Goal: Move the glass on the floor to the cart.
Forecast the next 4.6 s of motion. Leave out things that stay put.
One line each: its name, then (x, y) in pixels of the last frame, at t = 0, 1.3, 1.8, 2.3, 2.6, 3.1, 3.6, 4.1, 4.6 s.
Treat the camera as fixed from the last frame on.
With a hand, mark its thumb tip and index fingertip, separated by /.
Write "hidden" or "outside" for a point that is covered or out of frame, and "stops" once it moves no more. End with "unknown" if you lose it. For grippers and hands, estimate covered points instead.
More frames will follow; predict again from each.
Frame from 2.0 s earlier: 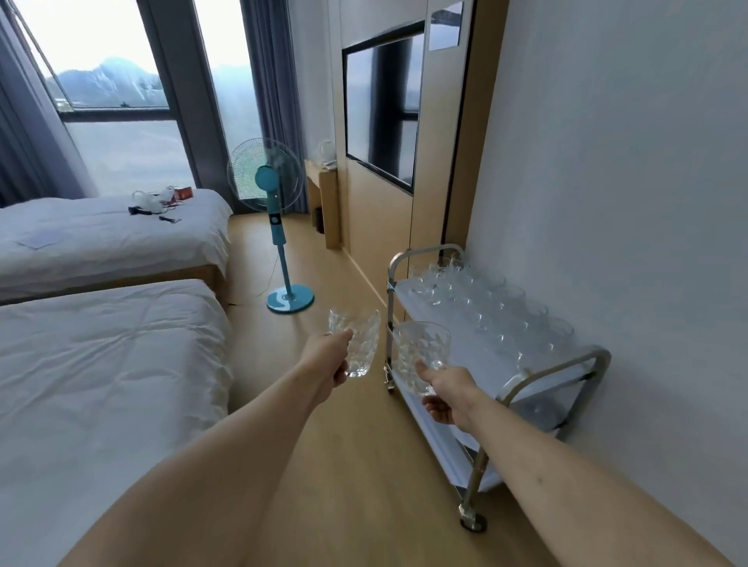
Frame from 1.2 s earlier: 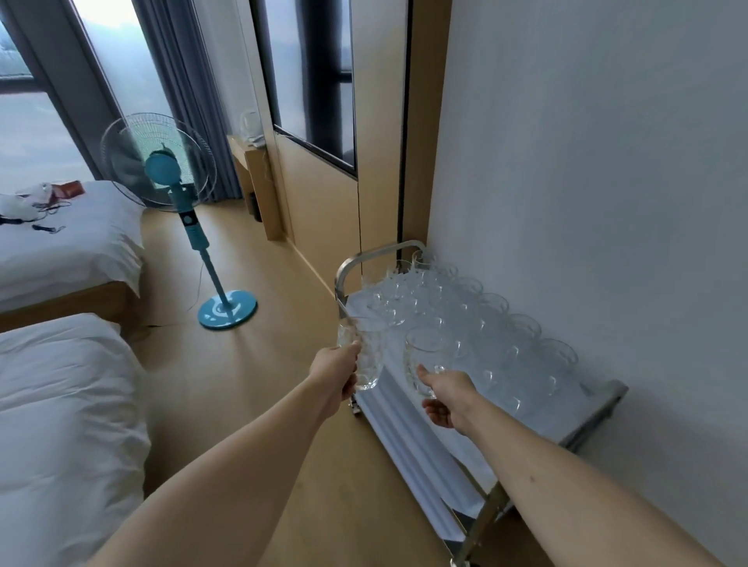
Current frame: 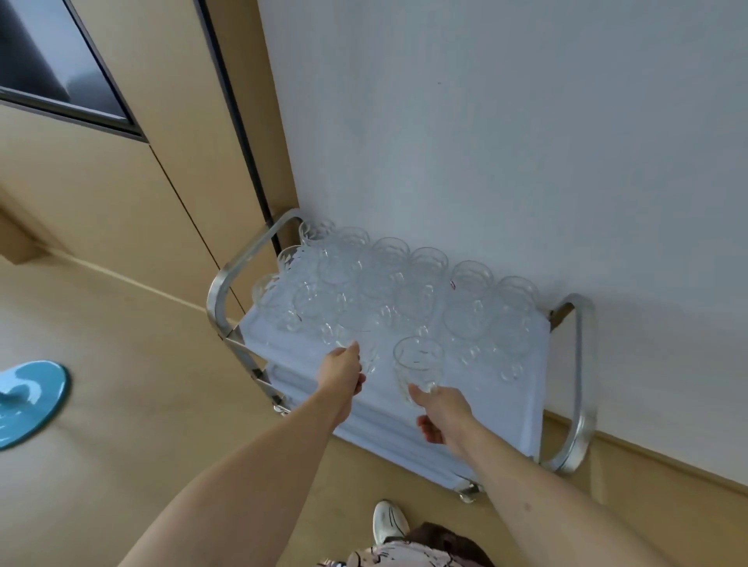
clear dimpled glass mug: (356, 347) (355, 324) (367, 317) (365, 311) (365, 311) (350, 319) hidden hidden hidden
clear dimpled glass mug: (418, 366) (405, 356) (402, 350) (402, 342) (401, 341) (401, 346) (401, 346) hidden hidden
left hand: (352, 346)/(359, 359) (361, 353)/(340, 354) (360, 355)/(369, 300) (374, 343)/(361, 305) (373, 343)/(363, 304) (391, 308)/(394, 275) (471, 337)/(492, 299) (737, 516)/outside outside
right hand: (408, 385)/(424, 388) (389, 376)/(422, 376) (380, 363)/(427, 324) (379, 354)/(422, 320) (376, 356)/(421, 318) (394, 324)/(439, 301) (466, 367)/(524, 356) (698, 539)/outside outside

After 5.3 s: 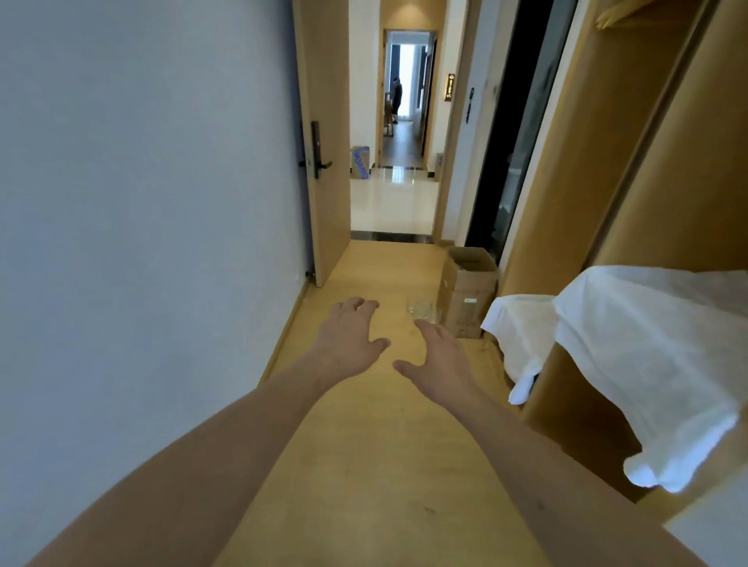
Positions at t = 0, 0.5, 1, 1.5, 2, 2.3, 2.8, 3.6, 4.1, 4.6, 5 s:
left hand: (388, 338)/(373, 301) (391, 284)/(385, 258) (421, 250)/(415, 234) (416, 232)/(411, 221) (410, 216)/(408, 209) (413, 216)/(411, 209) (423, 219)/(420, 216) (411, 233)/(415, 233) (407, 275)/(410, 274) (411, 307)/(412, 305) (412, 310)/(412, 310)
right hand: (393, 360)/(417, 319) (399, 304)/(420, 279) (435, 261)/(447, 245) (422, 244)/(433, 234) (416, 228)/(427, 223) (415, 224)/(424, 220) (424, 225)/(431, 227) (408, 241)/(419, 247) (406, 281)/(417, 287) (412, 312)/(421, 318) (411, 313)/(417, 318)

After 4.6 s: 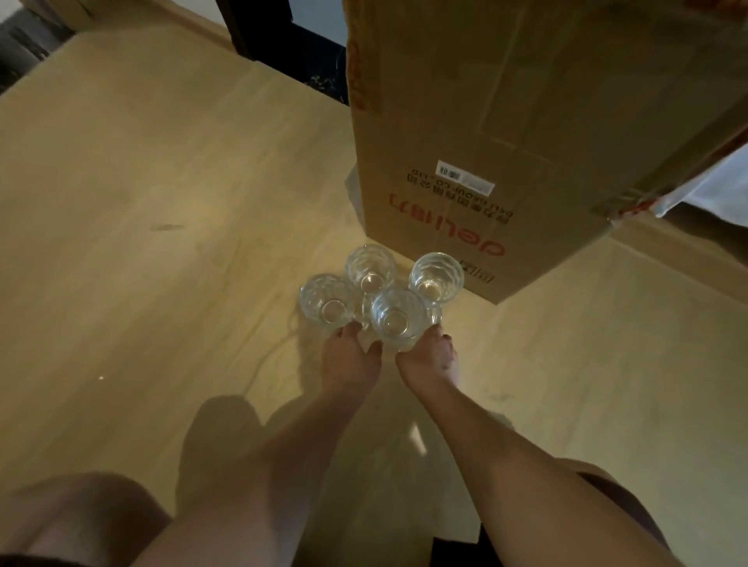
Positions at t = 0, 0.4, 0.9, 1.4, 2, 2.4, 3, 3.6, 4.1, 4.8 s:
clear dimpled glass mug: (328, 303) (329, 303) (330, 302) (330, 314) (271, 269) hidden hidden hidden hidden hidden
left hand: (377, 343)/(358, 327) (379, 340)/(361, 326) (373, 349)/(371, 321) (347, 339)/(343, 335) (264, 294)/(234, 303) unknown
right hand: (406, 359)/(433, 334) (392, 352)/(410, 339) (386, 352)/(399, 354) (378, 353)/(389, 361) (371, 377)/(412, 407) unknown

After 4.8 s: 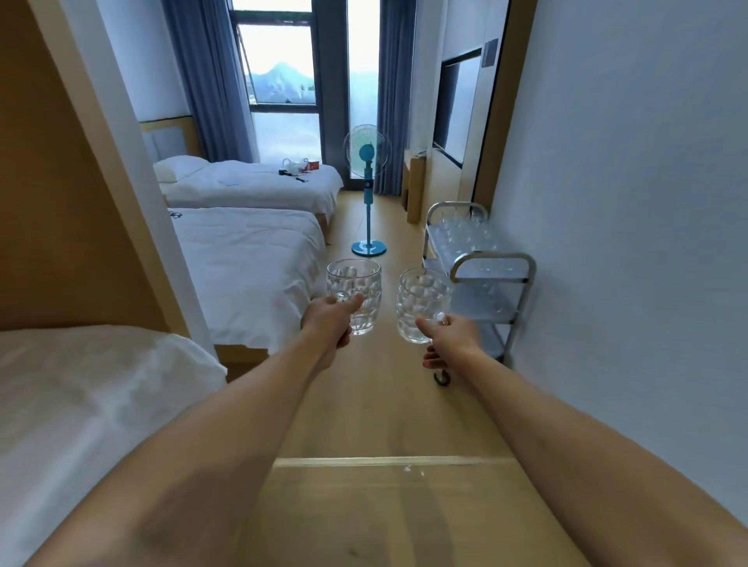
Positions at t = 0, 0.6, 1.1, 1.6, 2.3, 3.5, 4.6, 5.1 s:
clear dimpled glass mug: (354, 295) (367, 251) (369, 228) (381, 212) (420, 215) (454, 230) (459, 232) (462, 233)
clear dimpled glass mug: (423, 304) (415, 259) (407, 239) (414, 231) (442, 237) (462, 253) stops
left hand: (363, 296)/(348, 304) (373, 252)/(364, 257) (373, 229)/(368, 235) (386, 211)/(383, 220) (425, 218)/(420, 225) (450, 242)/(444, 244) (451, 244)/(462, 237) (457, 246)/(471, 239)
right hand: (417, 319)/(430, 326) (407, 264)/(419, 272) (401, 240)/(412, 248) (403, 230)/(415, 238) (433, 234)/(437, 243) (449, 250)/(445, 254) (454, 246)/(472, 256) (455, 248)/(474, 255)

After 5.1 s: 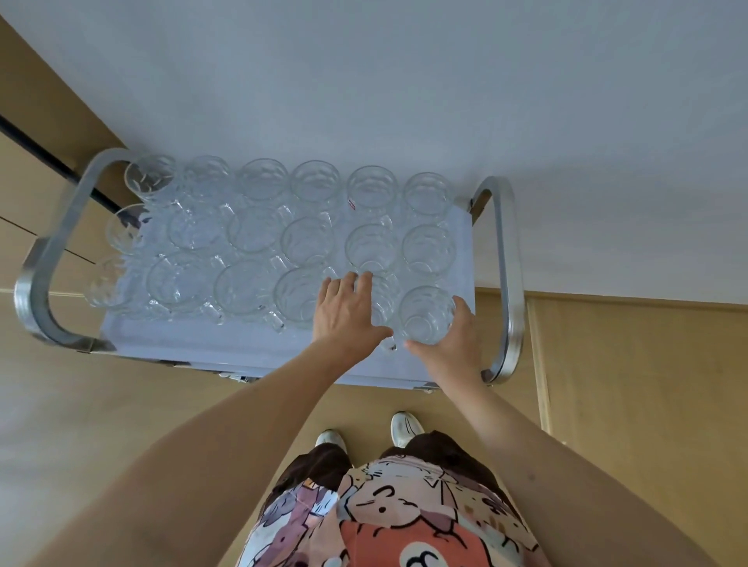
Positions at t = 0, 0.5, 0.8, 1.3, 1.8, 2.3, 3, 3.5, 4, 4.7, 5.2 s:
clear dimpled glass mug: (372, 302) (370, 301) (371, 299) (371, 301) (376, 317) (376, 317) hidden hidden hidden hidden hidden
left hand: (392, 329)/(366, 273) (400, 326)/(363, 277) (402, 326)/(363, 274) (382, 331)/(357, 266) (392, 283)/(374, 231) (488, 281)/(488, 218) outside outside outside outside outside
right hand: (402, 338)/(449, 297) (403, 332)/(448, 286) (402, 334)/(446, 284) (406, 333)/(448, 282) (413, 312)/(453, 257) (511, 314)/(575, 271) outside outside outside outside outside

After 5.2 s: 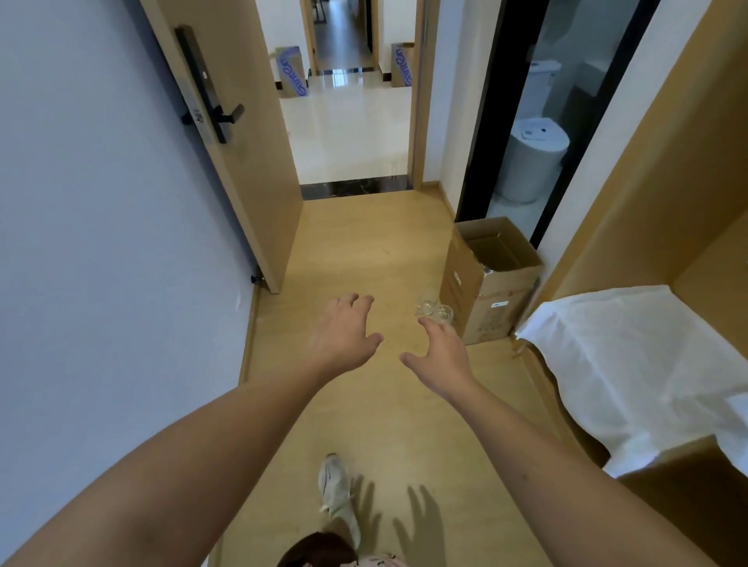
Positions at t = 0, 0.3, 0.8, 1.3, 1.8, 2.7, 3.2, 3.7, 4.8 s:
clear dimpled glass mug: (428, 309) (428, 309) (428, 309) (428, 309) (428, 309) (428, 309) (430, 307) (429, 306) (426, 231)
clear dimpled glass mug: (443, 314) (443, 314) (443, 314) (443, 314) (443, 314) (443, 314) (444, 317) (441, 318) (441, 240)
left hand: (382, 331)/(367, 294) (384, 270)/(378, 244) (388, 231)/(387, 213) (413, 205)/(413, 194) (419, 218)/(415, 215) (411, 296)/(411, 291) (419, 308)/(416, 304) (418, 308)/(421, 309) (418, 221)/(419, 219)
right hand: (399, 352)/(420, 319) (398, 294)/(419, 274) (402, 253)/(421, 241) (425, 221)/(442, 219) (430, 241)/(446, 244) (423, 309)/(434, 318) (425, 319)/(431, 325) (425, 317)/(424, 321) (425, 235)/(427, 245)

